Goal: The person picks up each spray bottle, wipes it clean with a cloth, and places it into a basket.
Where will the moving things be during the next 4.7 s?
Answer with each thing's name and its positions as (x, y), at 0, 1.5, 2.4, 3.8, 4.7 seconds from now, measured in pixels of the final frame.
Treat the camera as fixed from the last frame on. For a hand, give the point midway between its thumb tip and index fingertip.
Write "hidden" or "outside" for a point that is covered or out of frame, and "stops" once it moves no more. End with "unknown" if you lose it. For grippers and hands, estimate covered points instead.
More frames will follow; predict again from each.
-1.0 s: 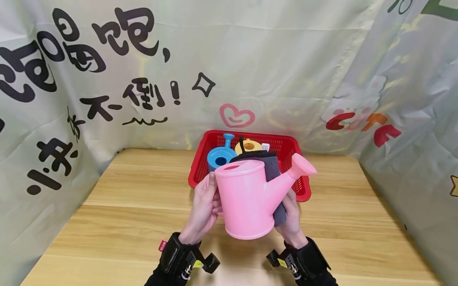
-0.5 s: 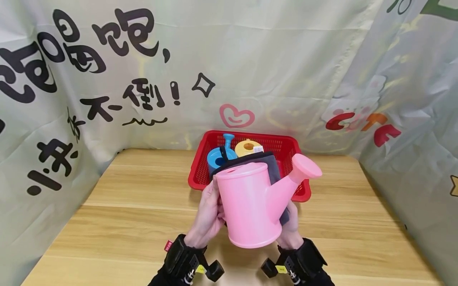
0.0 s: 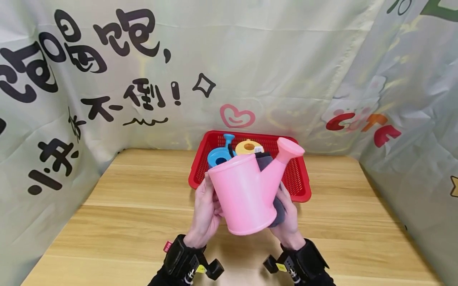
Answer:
pink watering can: (243, 195) (231, 172) (242, 177) (242, 181) (238, 181)
left hand: (222, 175) (223, 195) (237, 200) (229, 192) (229, 192)

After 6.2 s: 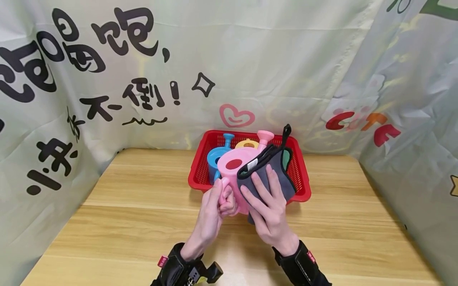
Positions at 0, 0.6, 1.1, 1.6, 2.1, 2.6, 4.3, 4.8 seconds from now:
pink watering can: (235, 178) (236, 178) (244, 182) (238, 180) (236, 177) (238, 170) (262, 208) (261, 211)
dark gray cloth: (269, 172) (270, 172) (268, 180) (271, 173) (270, 175) (268, 182) hidden hidden
left hand: (227, 193) (229, 193) (231, 195) (230, 194) (226, 192) (215, 191) (230, 199) (231, 197)
right hand: (249, 198) (254, 196) (269, 187) (254, 197) (256, 196) (273, 186) unknown

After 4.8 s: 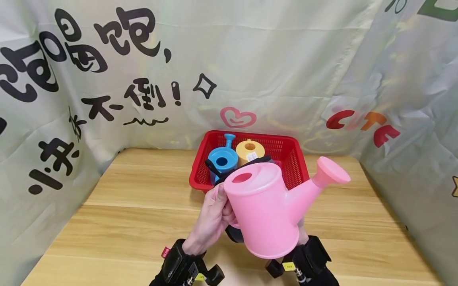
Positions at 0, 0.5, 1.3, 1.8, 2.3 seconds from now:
pink watering can: (263, 210) (255, 197) (258, 202) (258, 206) (244, 191)
dark gray cloth: hidden (277, 168) (250, 209) (234, 232) (280, 215)
left hand: (233, 195) (223, 191) (227, 192) (226, 193) (216, 182)

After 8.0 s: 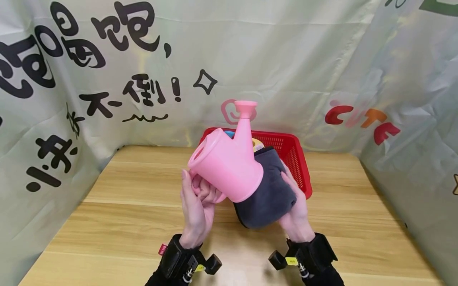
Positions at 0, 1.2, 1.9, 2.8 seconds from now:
pink watering can: (228, 164) (250, 160) (282, 153) (280, 165)
dark gray cloth: (266, 192) (340, 170) hidden (332, 196)
left hand: (195, 183) (239, 179) (285, 172) (285, 177)
right hand: (285, 165) (372, 151) unknown

